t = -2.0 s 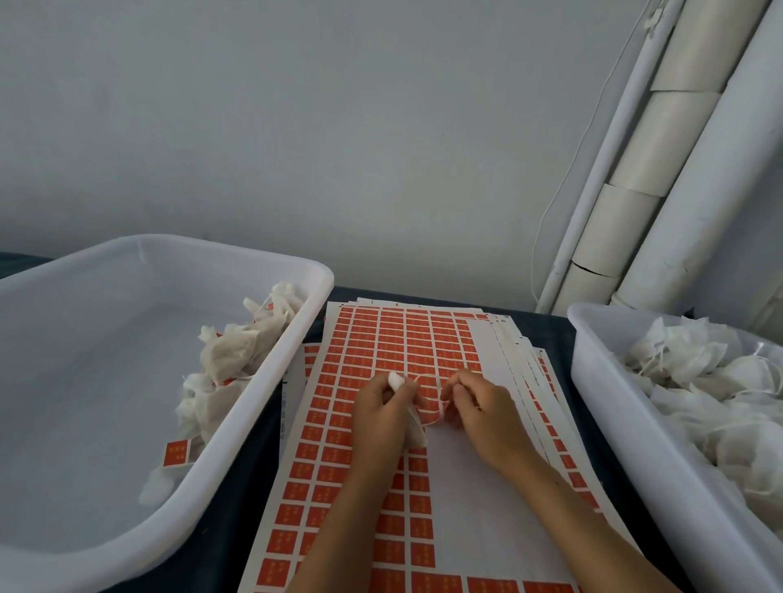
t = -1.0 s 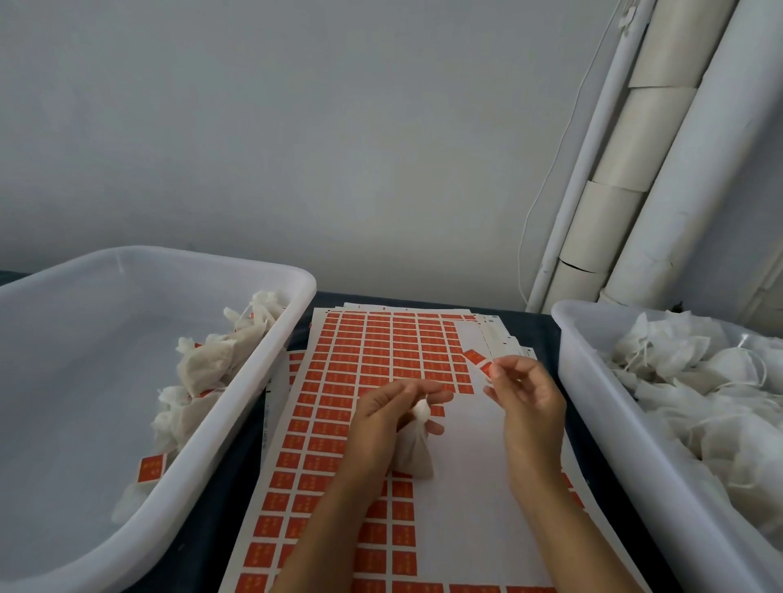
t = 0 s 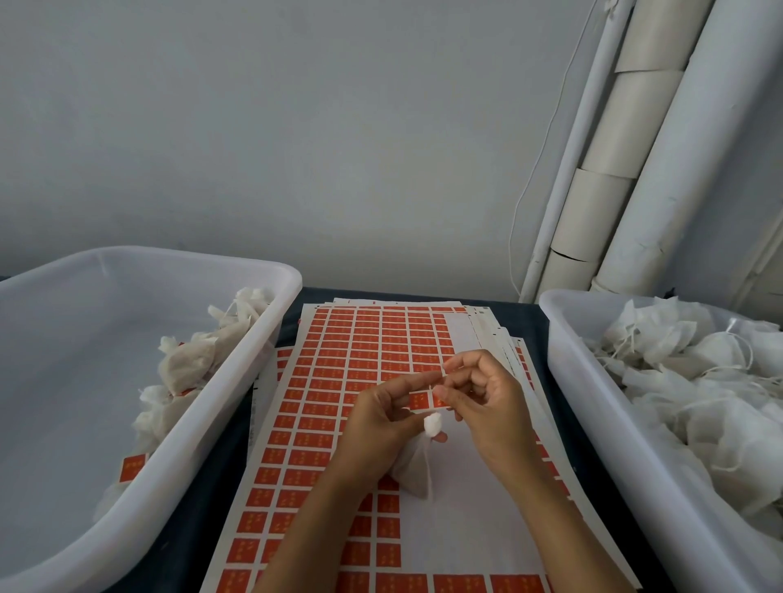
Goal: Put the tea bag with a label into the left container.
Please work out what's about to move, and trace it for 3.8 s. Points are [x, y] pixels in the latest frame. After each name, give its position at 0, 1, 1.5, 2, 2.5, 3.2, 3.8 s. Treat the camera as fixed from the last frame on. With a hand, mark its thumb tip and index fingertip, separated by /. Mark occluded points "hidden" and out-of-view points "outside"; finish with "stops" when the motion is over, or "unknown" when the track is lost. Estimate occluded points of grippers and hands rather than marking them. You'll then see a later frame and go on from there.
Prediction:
left hand: [439, 411]/[448, 371] [432, 385]/[420, 346] [438, 395]/[452, 413] [433, 404]/[440, 411] [439, 397]/[442, 412] [433, 402]/[441, 412] [442, 392]/[453, 412]
right hand: [432, 382]/[443, 368] [437, 384]/[442, 364] [441, 390]/[442, 387] [441, 392]/[445, 392] [443, 388]/[442, 396] [436, 389]/[444, 391] [433, 385]/[433, 391]

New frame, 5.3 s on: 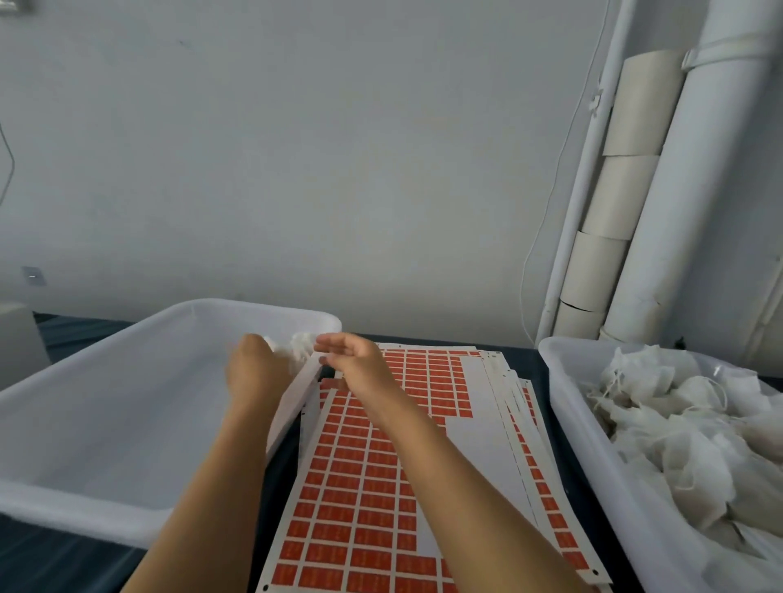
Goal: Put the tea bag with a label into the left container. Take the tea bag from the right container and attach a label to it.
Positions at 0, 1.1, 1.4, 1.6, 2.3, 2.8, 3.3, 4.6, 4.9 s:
white tea bag with string: hidden [633, 367] [616, 383] [603, 374] [449, 426] [432, 443] [430, 446] [430, 426] [431, 437]
left hand: [279, 353]/[266, 360] [472, 383]/[464, 363] [472, 381]/[469, 364] [476, 374]/[479, 363] [462, 405]/[449, 401] [453, 411]/[445, 414] [453, 415]/[456, 421] [426, 391]/[445, 391] [434, 406]/[445, 417]
right hand: [329, 353]/[314, 339] [625, 401]/[628, 394] [634, 374]/[635, 379] [614, 337]/[618, 348] [446, 370]/[448, 378] [451, 412]/[444, 423] [452, 413]/[451, 422] [446, 417]/[453, 417] [453, 414]/[457, 429]

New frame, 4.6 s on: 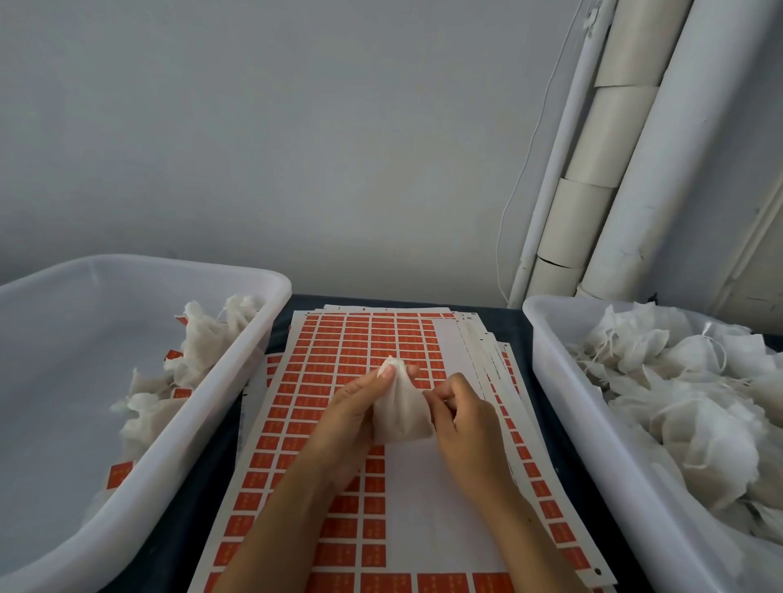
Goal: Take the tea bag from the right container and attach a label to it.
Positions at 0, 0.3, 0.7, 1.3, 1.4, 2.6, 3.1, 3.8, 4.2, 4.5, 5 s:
white tea bag with string: [400, 407] [401, 421] [400, 431] [418, 446] [417, 446] [409, 459] [410, 445] [375, 423] stops
left hand: [395, 366]/[419, 365] [405, 384]/[419, 396] [406, 393]/[398, 395] [433, 407]/[429, 385] [433, 405]/[427, 388] [411, 417]/[409, 404] [430, 412]/[427, 421] [373, 381]/[383, 414] [363, 382]/[375, 412] stops
right hand: [419, 394]/[427, 393] [427, 391]/[433, 409] [418, 396]/[421, 411] [418, 392]/[421, 398] [418, 390]/[421, 398] [414, 413]/[412, 419] [421, 393]/[420, 397] [421, 403]/[421, 391] [407, 407]/[396, 388] [422, 428]/[415, 400] [416, 424]/[397, 391]

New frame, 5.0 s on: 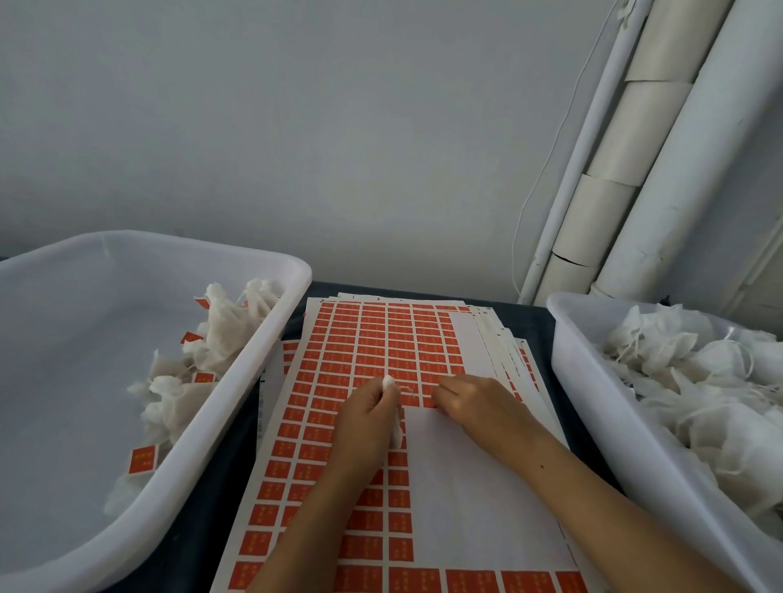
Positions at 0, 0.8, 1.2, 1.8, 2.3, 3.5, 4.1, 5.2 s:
white tea bag with string: [394, 417] [396, 422] [398, 428] [392, 430] [394, 434] [398, 436] [398, 439] [407, 444]
red sticker label: [429, 401] [428, 397] [424, 393] [444, 352] [423, 371] [412, 383] [416, 390] [422, 385]
left hand: [388, 374]/[402, 406] [396, 377]/[404, 396] [389, 371]/[405, 383] [394, 373]/[402, 380] [402, 375]/[410, 384] [413, 377]/[417, 391] [420, 384]/[422, 396] [416, 385]/[424, 396]
right hand: [436, 417]/[418, 383] [423, 371]/[425, 376] [425, 372]/[429, 364] [456, 346]/[464, 339] [435, 367]/[439, 366] [426, 369]/[425, 378] [421, 376]/[428, 371] [427, 384]/[433, 370]

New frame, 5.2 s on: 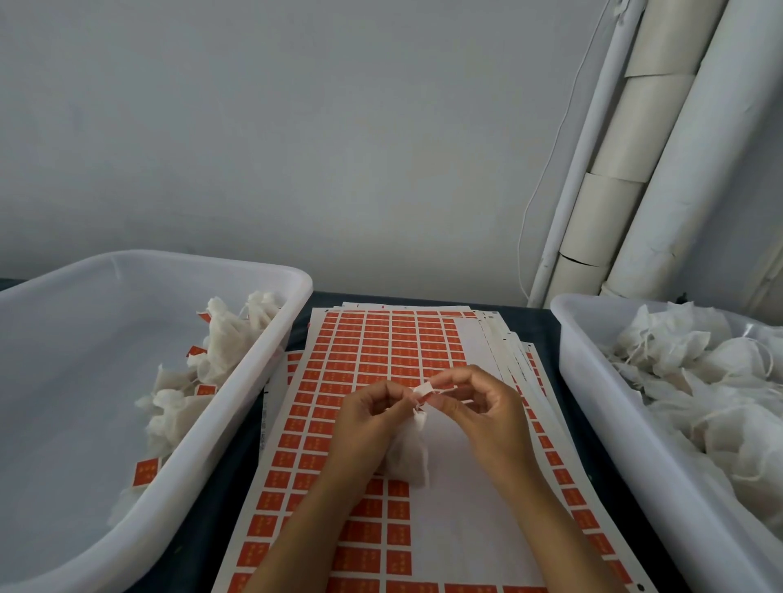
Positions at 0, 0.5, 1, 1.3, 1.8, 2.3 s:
white tea bag with string: [407, 452] [409, 454] [413, 457] [416, 462] [415, 452] [386, 393]
left hand: [415, 392]/[424, 403] [418, 390]/[427, 401] [425, 389]/[429, 403] [429, 399]/[435, 409] [412, 387]/[424, 402] [382, 401]/[374, 398]
right hand: [425, 391]/[431, 377] [432, 390]/[435, 393] [427, 389]/[441, 383] [423, 388]/[430, 404] [446, 379]/[426, 387] [385, 394]/[393, 394]

